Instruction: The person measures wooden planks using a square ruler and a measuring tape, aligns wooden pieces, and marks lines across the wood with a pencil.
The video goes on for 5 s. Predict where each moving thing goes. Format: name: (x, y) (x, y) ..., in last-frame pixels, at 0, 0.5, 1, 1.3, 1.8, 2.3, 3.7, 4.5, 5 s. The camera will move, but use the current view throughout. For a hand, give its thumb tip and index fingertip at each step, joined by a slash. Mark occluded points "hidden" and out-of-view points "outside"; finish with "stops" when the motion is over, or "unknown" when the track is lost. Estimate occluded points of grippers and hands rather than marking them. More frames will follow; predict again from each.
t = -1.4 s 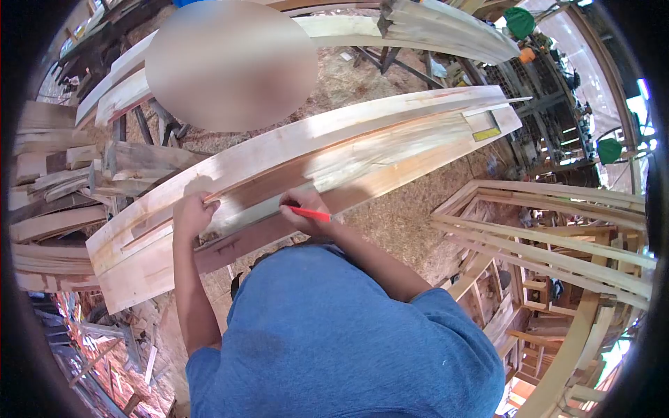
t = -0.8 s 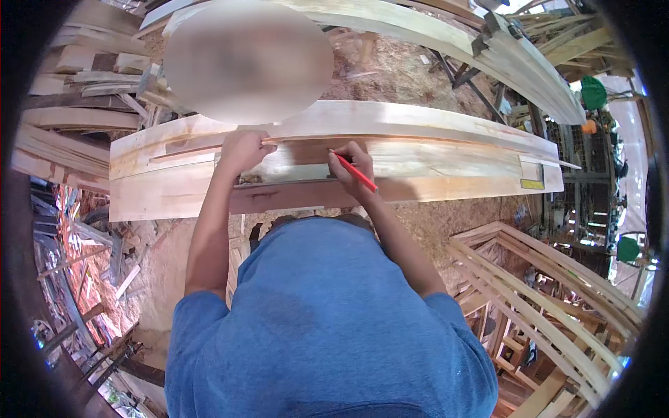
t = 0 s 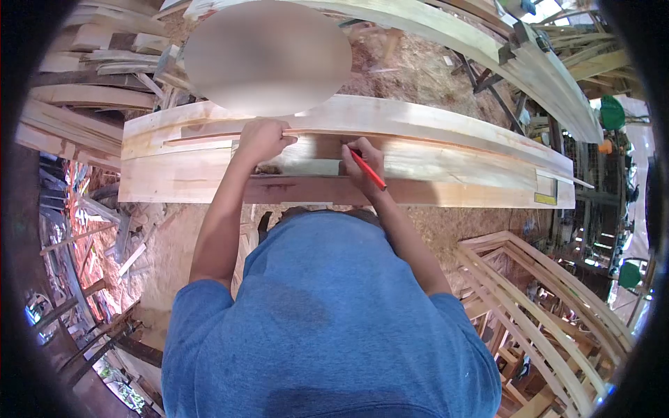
red carpenter pencil: (367, 169) (379, 158) (334, 167) (333, 166) (326, 168) (317, 164) (324, 163) (319, 168) (325, 164)
left hand: (294, 140)/(285, 133) (293, 141)/(287, 134) (268, 100)/(279, 99) (266, 98)/(277, 98) (257, 92)/(270, 93) (254, 92)/(268, 94) (260, 95)/(271, 98) stops
right hand: (344, 147)/(349, 151) (346, 147)/(352, 152) (308, 146)/(313, 147) (306, 146)/(313, 147) (301, 149)/(307, 149) (293, 148)/(299, 148) (301, 144)/(306, 147) stops

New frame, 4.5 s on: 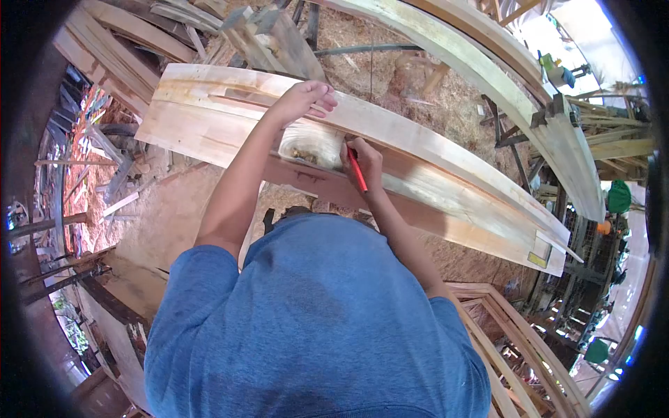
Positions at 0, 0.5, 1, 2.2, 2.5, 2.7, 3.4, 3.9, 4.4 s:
red carpenter pencil: (358, 170) (364, 169) (363, 173) (374, 168) (380, 173) (401, 195) (418, 219) hidden hidden
left hand: (326, 85)/(332, 93) (325, 87)/(332, 93) (325, 86)/(331, 92) (324, 85)/(331, 92) (322, 84)/(329, 91) (321, 82)/(329, 90) (418, 145)/(411, 139) (487, 197)/(482, 192) (527, 254)/(522, 250)
right hand: (346, 146)/(351, 148) (346, 142)/(351, 148) (346, 145)/(352, 150) (347, 147)/(352, 153) (347, 160)/(352, 165) (365, 183)/(364, 189) (418, 216)/(420, 211) (508, 251)/(507, 244) (517, 276)/(515, 273)

